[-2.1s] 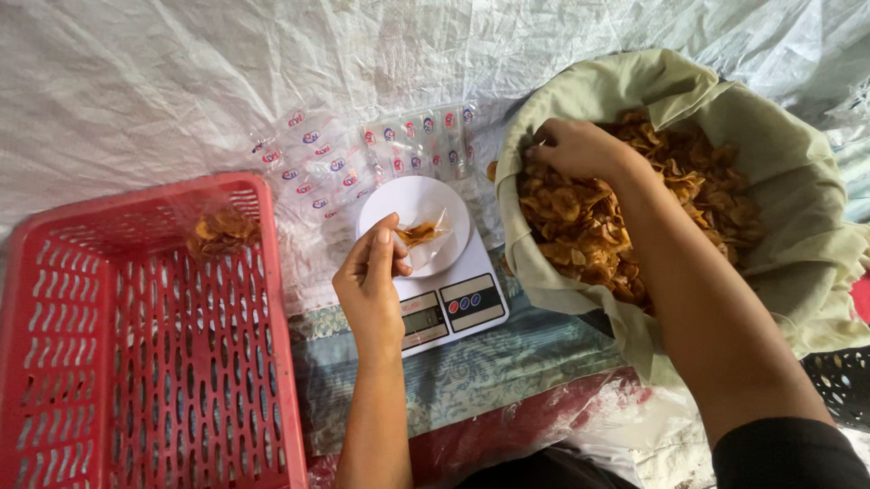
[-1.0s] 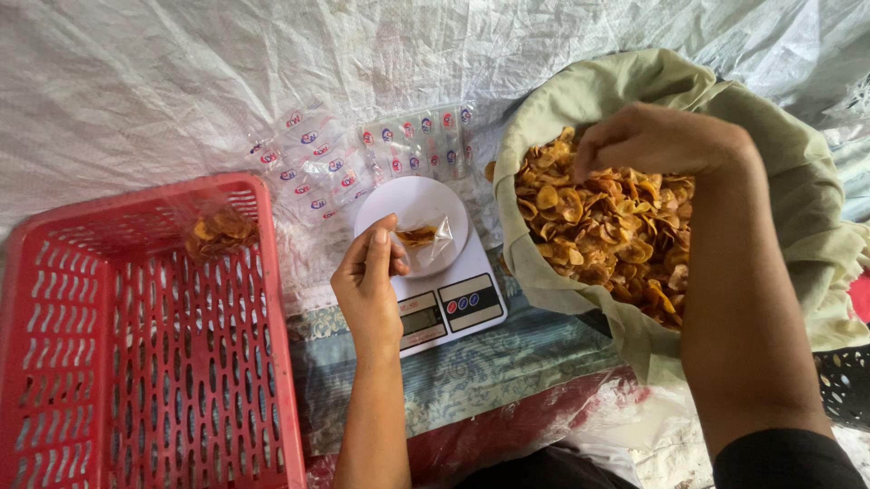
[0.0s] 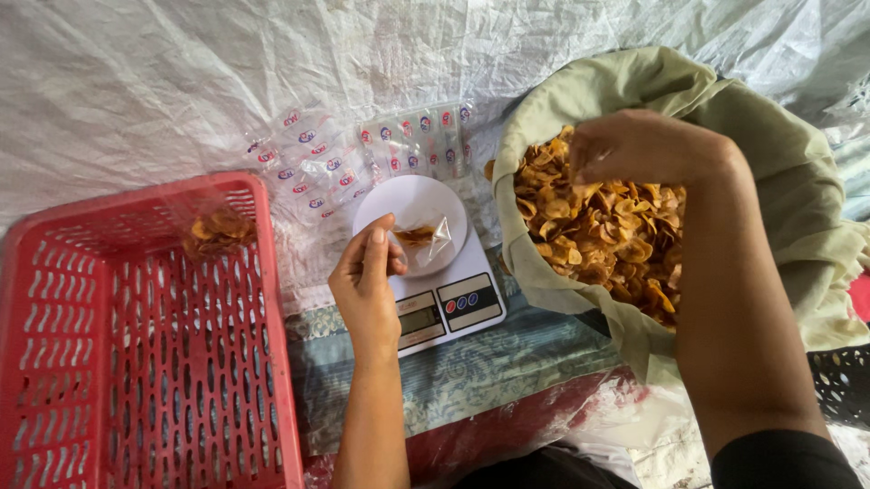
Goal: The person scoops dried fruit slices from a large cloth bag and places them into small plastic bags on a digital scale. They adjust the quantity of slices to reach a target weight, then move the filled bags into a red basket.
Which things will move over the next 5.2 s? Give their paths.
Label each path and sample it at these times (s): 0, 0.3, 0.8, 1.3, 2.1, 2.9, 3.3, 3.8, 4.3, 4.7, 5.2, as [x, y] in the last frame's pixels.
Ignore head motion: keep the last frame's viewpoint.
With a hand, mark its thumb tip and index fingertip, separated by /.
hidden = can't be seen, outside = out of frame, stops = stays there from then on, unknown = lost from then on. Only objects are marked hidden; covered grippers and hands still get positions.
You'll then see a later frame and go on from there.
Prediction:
right hand: [574, 177]/[578, 171] [581, 179]/[578, 177] [536, 208]/[534, 194] [583, 181]/[575, 173] [588, 128]/[605, 127] [564, 172]/[573, 163] [550, 168]/[549, 160] [555, 159]/[558, 165] [602, 167]/[601, 160] [617, 140]/[615, 135] [604, 134]/[596, 142]

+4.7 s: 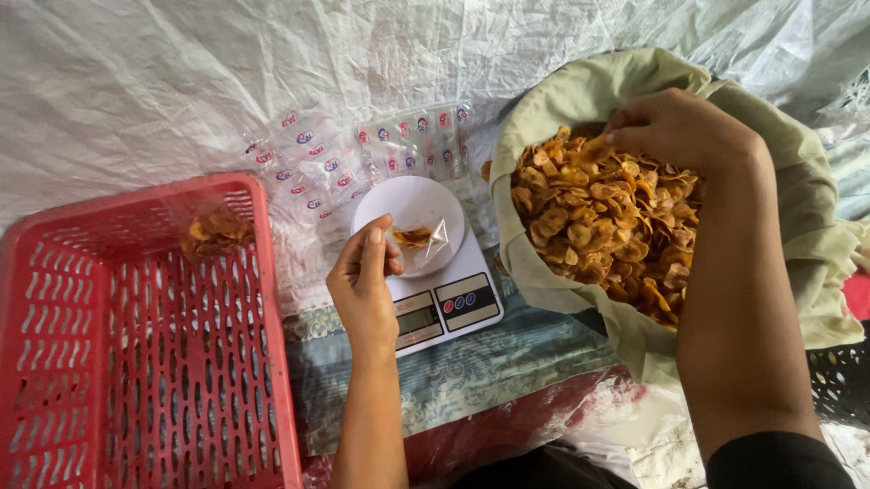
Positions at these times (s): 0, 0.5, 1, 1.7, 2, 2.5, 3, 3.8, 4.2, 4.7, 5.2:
small clear plastic bag: [417, 240] [417, 241] [418, 240] [419, 244] [419, 244] [420, 242] [423, 241] [402, 251] [417, 242] stops
dried fruit slice: hidden hidden hidden hidden hidden hidden [576, 165] [458, 215] [399, 240] hidden hidden
right hand: [613, 141]/[611, 136] [600, 136]/[592, 143] [540, 192]/[531, 169] [590, 174]/[591, 169] [554, 202]/[547, 183] [591, 208]/[581, 203] [580, 168]/[575, 156] [395, 251]/[391, 239] [555, 119]/[557, 120] [558, 140]/[572, 128] [551, 135]/[553, 135]

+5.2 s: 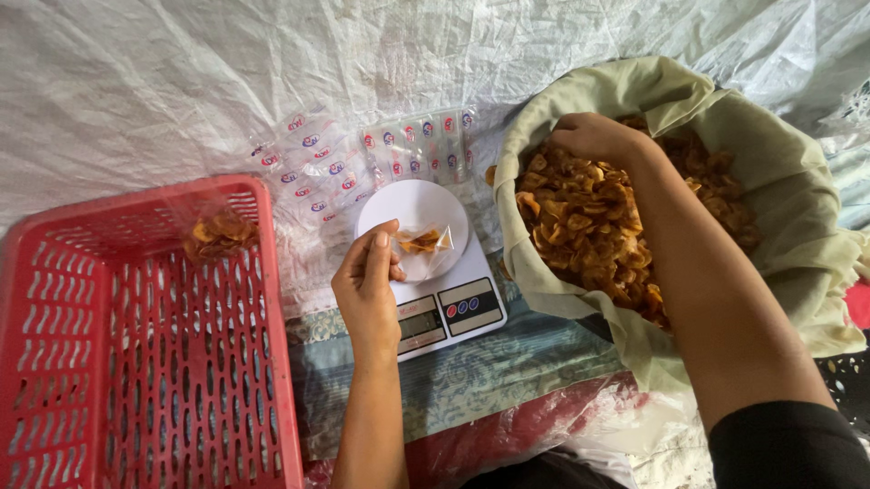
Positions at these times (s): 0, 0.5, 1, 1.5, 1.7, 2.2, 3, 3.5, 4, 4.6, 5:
dried fruit slice: hidden [551, 160] [518, 147] [421, 241] stops
left hand: [381, 237]/[393, 227] [378, 238]/[390, 227] [387, 237]/[393, 225] [397, 234]/[403, 225] stops
right hand: [554, 138]/[556, 139] [547, 149]/[547, 151] [518, 149]/[512, 129] [426, 249]/[423, 239] [424, 234]/[429, 222] [457, 211]/[441, 207] [602, 149]/[647, 126] [580, 154]/[622, 117] [579, 159]/[617, 120] [577, 161]/[593, 125] [575, 158]/[578, 134]

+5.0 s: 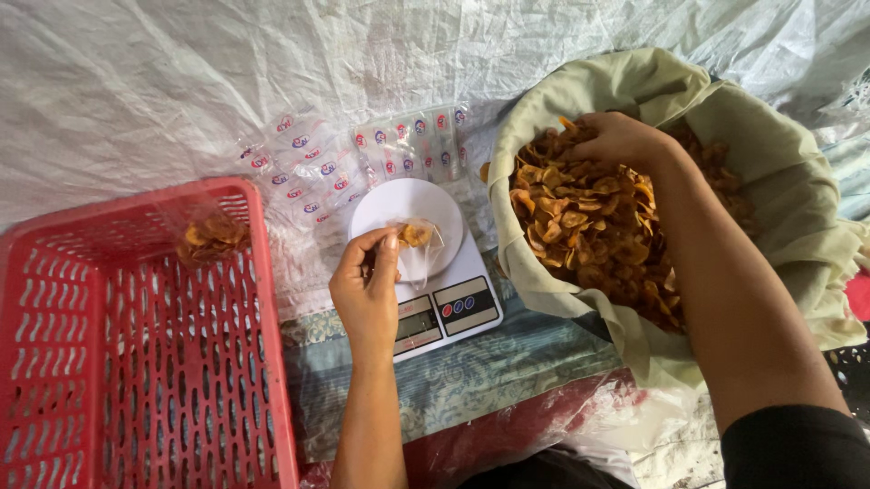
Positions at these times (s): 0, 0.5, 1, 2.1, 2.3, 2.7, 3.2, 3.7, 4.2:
dried fruit slice: hidden hidden hidden hidden hidden hidden [561, 195] [415, 232] [422, 238]
right hand: [571, 156]/[573, 131] [568, 189]/[554, 169] [560, 222]/[543, 181] [583, 189]/[579, 172] [588, 190]/[583, 173] [587, 221]/[567, 184] [580, 191]/[577, 182] [429, 256]/[432, 242] [446, 246]/[429, 239]

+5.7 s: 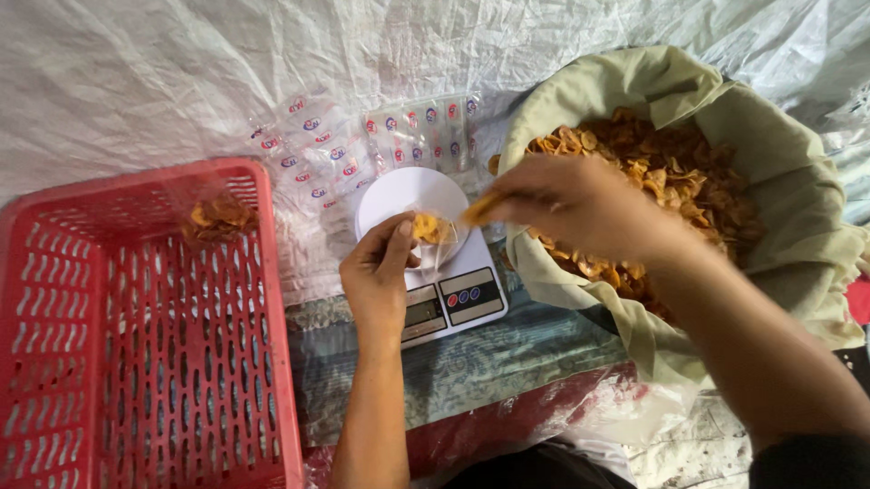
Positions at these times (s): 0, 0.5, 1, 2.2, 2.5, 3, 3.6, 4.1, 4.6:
small clear plastic bag: [431, 238] [419, 247] [419, 233] [421, 231] [420, 232] [418, 232] [422, 233] [417, 249] [425, 228]
dried fruit slice: hidden hidden hidden hidden [569, 162] [562, 161] [501, 178] hidden hidden
right hand: [496, 217]/[477, 210] [410, 235]/[419, 227] [565, 159]/[567, 140] [605, 215]/[597, 203] [559, 178]/[541, 153] [580, 166]/[574, 151] [518, 176]/[510, 138] [409, 228]/[387, 182] [548, 142]/[540, 136]

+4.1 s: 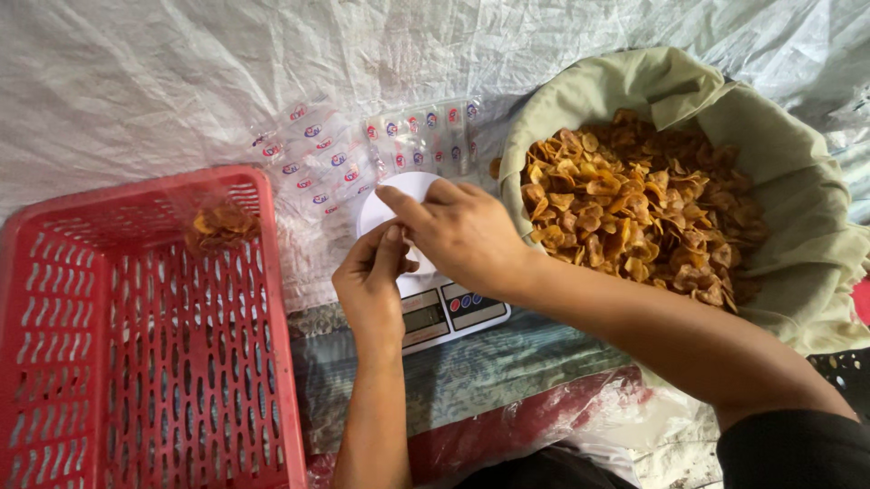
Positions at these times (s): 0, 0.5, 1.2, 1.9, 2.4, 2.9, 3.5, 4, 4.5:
small clear plastic bag: [416, 254] [423, 233] [424, 236] [423, 243] [427, 243] [431, 247] [430, 233] stops
dried fruit slice: hidden hidden [459, 206] [414, 234] hidden hidden hidden hidden hidden
left hand: [392, 230]/[401, 223] [390, 230]/[395, 219] [390, 233]/[396, 222] [386, 233]/[392, 226] [400, 235]/[404, 224] [453, 278]/[434, 223] [433, 255]/[421, 217] [427, 262]/[411, 213] [419, 272]/[430, 217]
right hand: [407, 234]/[385, 189] [545, 146]/[537, 139] [479, 203]/[472, 185] [461, 217]/[446, 210] [570, 169]/[565, 157] [581, 152]/[578, 141] [570, 162]/[565, 156] [566, 162]/[564, 141] [559, 205]/[547, 184]

